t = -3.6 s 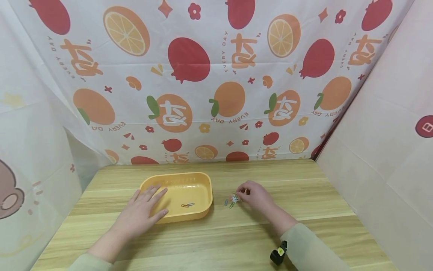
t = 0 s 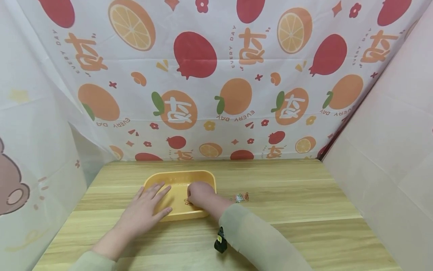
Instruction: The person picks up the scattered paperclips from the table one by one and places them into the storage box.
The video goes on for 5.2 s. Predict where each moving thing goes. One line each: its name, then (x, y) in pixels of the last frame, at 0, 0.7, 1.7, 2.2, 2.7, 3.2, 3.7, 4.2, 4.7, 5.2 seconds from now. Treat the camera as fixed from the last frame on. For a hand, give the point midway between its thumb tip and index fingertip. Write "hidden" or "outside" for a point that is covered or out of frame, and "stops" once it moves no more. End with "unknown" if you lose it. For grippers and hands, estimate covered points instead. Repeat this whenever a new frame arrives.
right hand: (178, 201) (172, 197) (187, 181) (210, 185) (235, 190) (236, 194) stops

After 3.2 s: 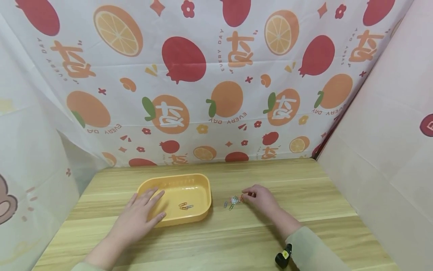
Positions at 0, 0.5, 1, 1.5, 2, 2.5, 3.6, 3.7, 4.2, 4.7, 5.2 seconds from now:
red paperclip: (243, 197) (243, 197) (243, 197) (243, 197) (243, 197) (243, 197) (244, 198) (244, 198) (245, 195) (243, 190) (234, 187)
right hand: (231, 196) (231, 197) (230, 197) (230, 198) (230, 199) (231, 200) (234, 202) (234, 201) (234, 198) (232, 193) (224, 190)

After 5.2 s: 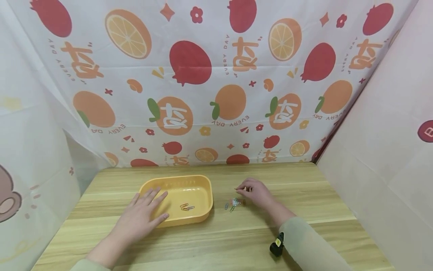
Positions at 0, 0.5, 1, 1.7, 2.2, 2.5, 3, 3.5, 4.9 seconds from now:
red paperclip: (236, 189) (226, 185) (209, 184) (188, 188) (186, 196) (188, 201) stops
right hand: (226, 192) (215, 188) (197, 187) (176, 191) (176, 199) (179, 203) (178, 204) (174, 200) (216, 193)

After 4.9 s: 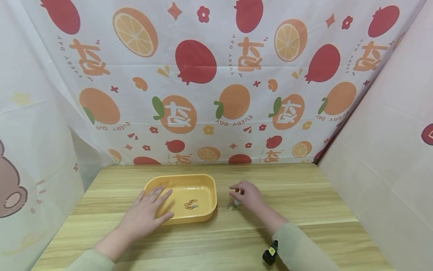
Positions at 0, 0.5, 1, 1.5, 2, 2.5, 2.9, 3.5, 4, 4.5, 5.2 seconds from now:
white paperclip: hidden hidden hidden hidden hidden (241, 200) (241, 198) (239, 197) (236, 194) (236, 188) (225, 182)
right hand: (218, 192) (227, 199) (228, 204) (228, 205) (228, 204) (232, 204) (230, 202) (229, 199) (226, 195) (225, 190) (214, 184)

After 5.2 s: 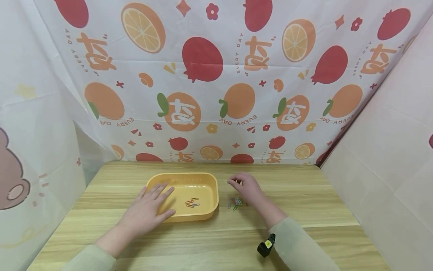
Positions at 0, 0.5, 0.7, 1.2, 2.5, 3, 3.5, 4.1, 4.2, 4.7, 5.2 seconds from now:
white paperclip: (227, 181) (209, 178) (198, 179) (187, 186) (183, 203) stops
right hand: (216, 183) (197, 180) (188, 181) (176, 188) (171, 204) (172, 198) (180, 190) (202, 184) (207, 185) (228, 195) (236, 200)

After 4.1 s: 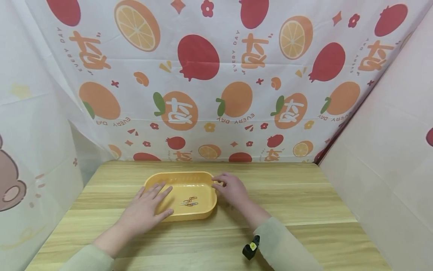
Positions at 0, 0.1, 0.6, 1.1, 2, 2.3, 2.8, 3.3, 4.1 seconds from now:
right hand: (200, 183) (204, 185) (226, 194) (234, 199) (235, 203) (236, 203) (237, 202) stops

